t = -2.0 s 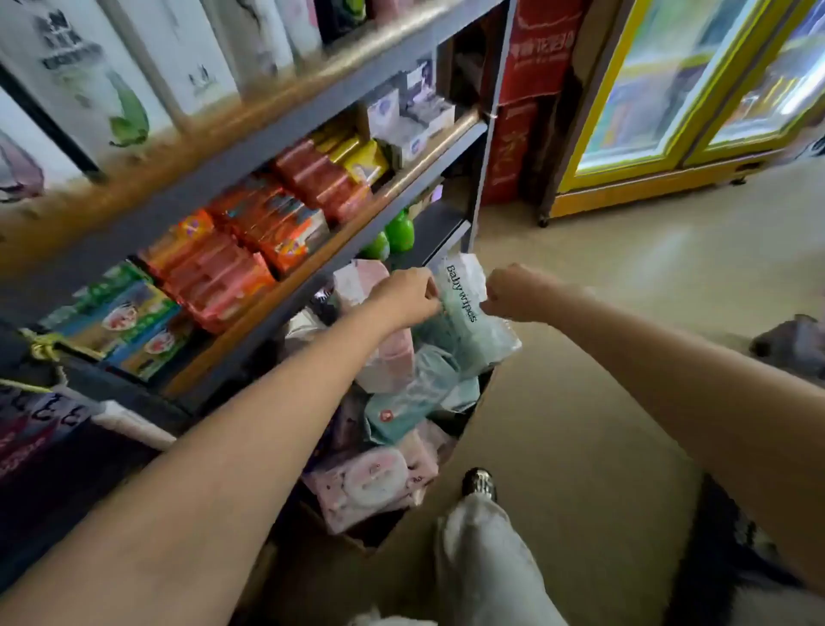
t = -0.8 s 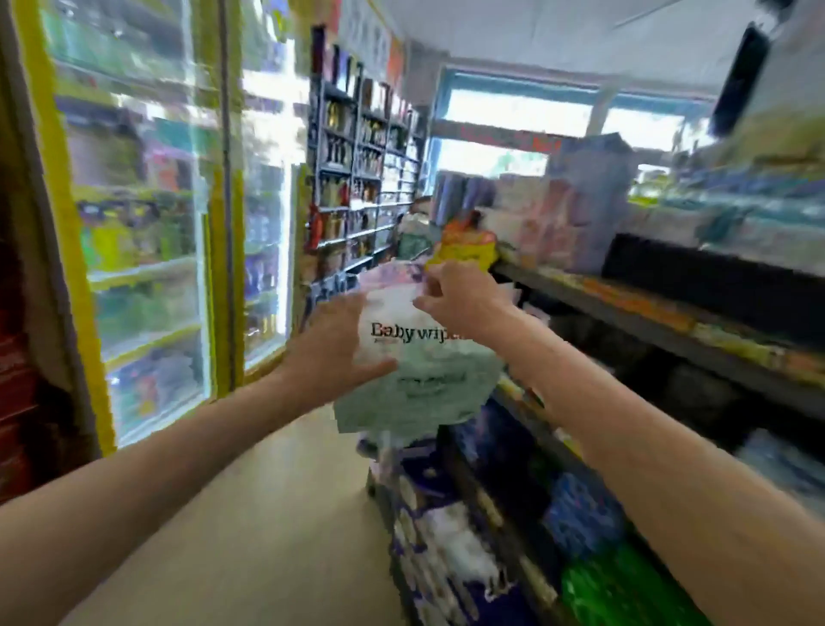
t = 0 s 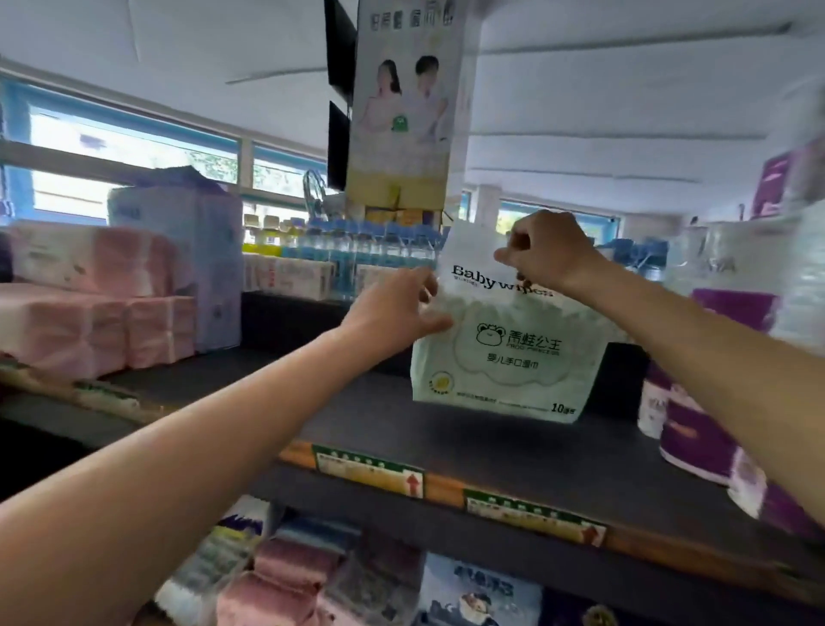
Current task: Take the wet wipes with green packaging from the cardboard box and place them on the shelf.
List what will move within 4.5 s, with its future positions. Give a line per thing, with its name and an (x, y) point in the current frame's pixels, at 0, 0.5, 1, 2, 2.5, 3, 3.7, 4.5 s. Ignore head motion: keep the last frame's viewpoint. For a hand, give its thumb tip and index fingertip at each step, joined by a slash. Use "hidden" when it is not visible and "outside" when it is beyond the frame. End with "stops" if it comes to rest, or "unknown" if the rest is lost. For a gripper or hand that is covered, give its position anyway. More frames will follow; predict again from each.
green Baby wipes bag: (509, 336) (567, 356) (560, 360) stops
left hand: (455, 317)/(439, 294) (514, 335)/(508, 330) (539, 323)/(536, 320) unknown
right hand: (493, 252)/(508, 259) (555, 295)/(570, 300) (616, 306)/(592, 277) unknown

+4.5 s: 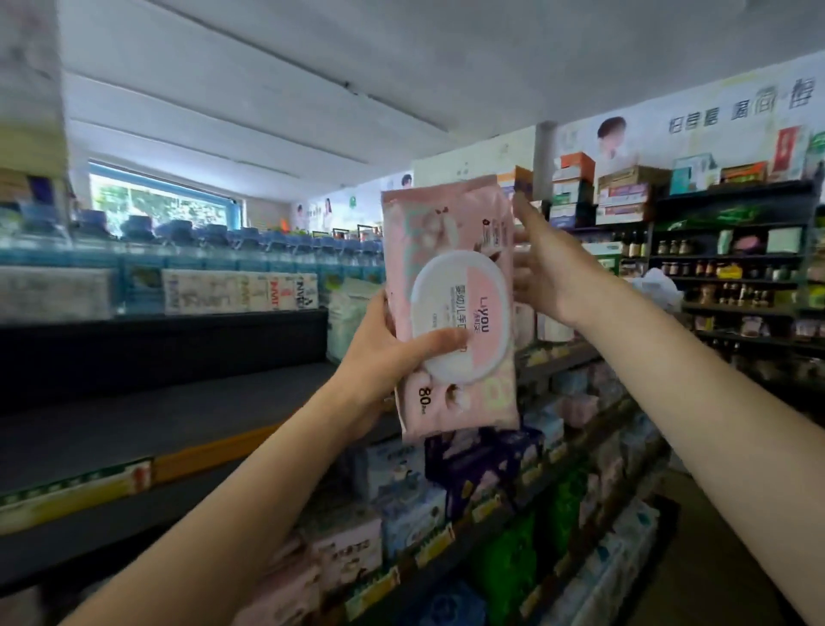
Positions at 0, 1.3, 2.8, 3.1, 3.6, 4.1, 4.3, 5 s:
pink wet wipes pack: (451, 310) (289, 312) (288, 347) stops
left hand: (471, 347)/(433, 299) (239, 323)/(193, 263) (369, 328)/(366, 316) (632, 511)/(626, 471) outside outside outside outside/(726, 565)
right hand: (499, 198)/(480, 240) (293, 322)/(253, 249) (391, 343)/(380, 329) (673, 517)/(659, 498) unknown

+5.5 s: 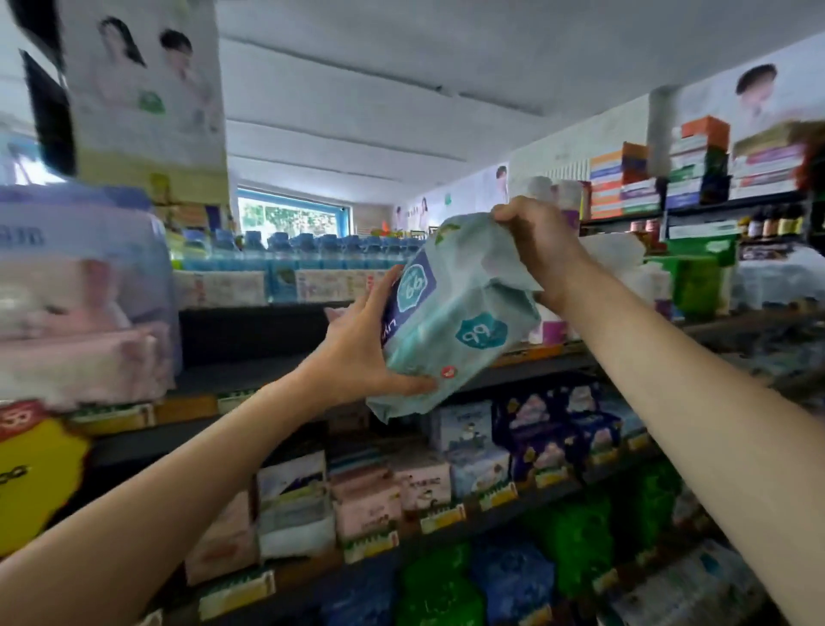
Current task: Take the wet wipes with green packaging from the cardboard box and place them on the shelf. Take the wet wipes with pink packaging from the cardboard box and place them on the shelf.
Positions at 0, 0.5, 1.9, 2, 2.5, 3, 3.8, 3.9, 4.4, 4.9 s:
blue wet wipes pack with navy label: (451, 316) (394, 261) (291, 330) (291, 330) (303, 332) stops
left hand: (443, 387)/(411, 257) (368, 305)/(381, 223) (266, 345)/(260, 328) (268, 347)/(260, 331) (273, 359)/(259, 330) (431, 312)/(435, 298) unknown
right hand: (484, 216)/(484, 224) (406, 300)/(407, 212) (293, 348)/(271, 306) (295, 346)/(275, 305) (338, 309)/(322, 309) (491, 332)/(478, 327) unknown

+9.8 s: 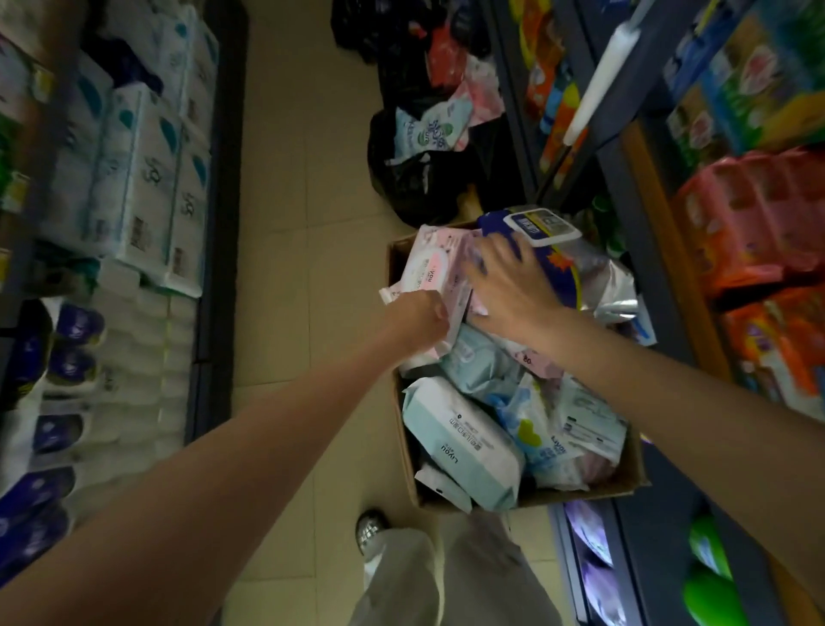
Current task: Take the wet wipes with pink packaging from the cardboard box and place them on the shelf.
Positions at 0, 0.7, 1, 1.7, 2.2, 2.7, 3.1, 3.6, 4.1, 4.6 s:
pink wet wipes pack: (432, 278) (427, 288) (412, 303) outside hidden hidden hidden hidden hidden hidden
left hand: (433, 317)/(441, 318) (362, 353)/(357, 332) (409, 331)/(365, 266) outside unknown
right hand: (477, 309)/(470, 256) (445, 315)/(392, 297) (428, 319)/(392, 293) outside unknown

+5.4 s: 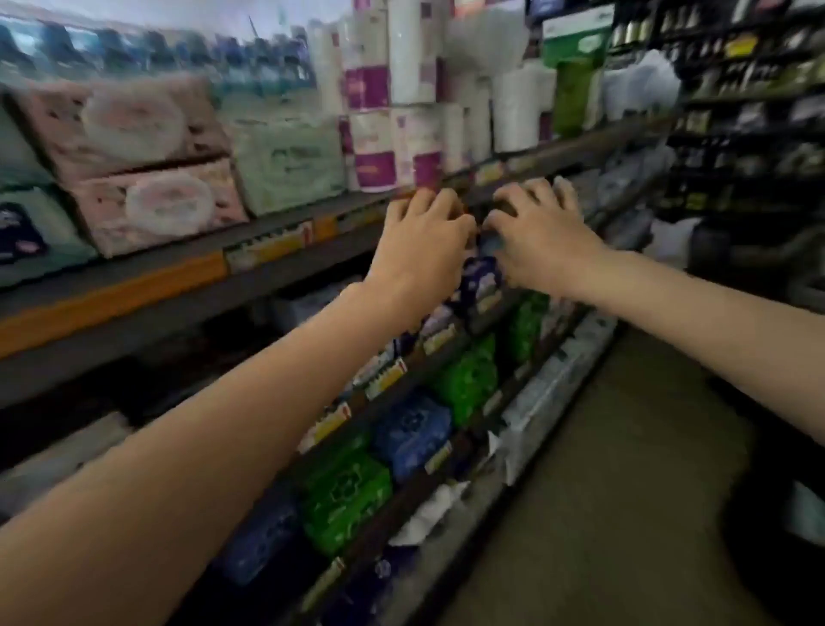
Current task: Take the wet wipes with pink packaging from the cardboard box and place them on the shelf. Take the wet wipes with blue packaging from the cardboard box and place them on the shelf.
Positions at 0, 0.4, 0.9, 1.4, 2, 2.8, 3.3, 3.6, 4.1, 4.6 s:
pale green and white wet wipes pack: outside outside outside outside outside (530, 93) (130, 40) outside (174, 192) (188, 211)
left hand: (456, 246)/(467, 228) outside outside outside outside (485, 197)/(420, 71) (151, 109)/outside outside (142, 241)/(124, 128) (146, 238)/(128, 164)
right hand: (495, 250)/(490, 222) outside outside outside outside (628, 42)/(626, 59) (228, 158)/outside (139, 27)/outside (231, 207)/(174, 127) (231, 201)/(201, 157)

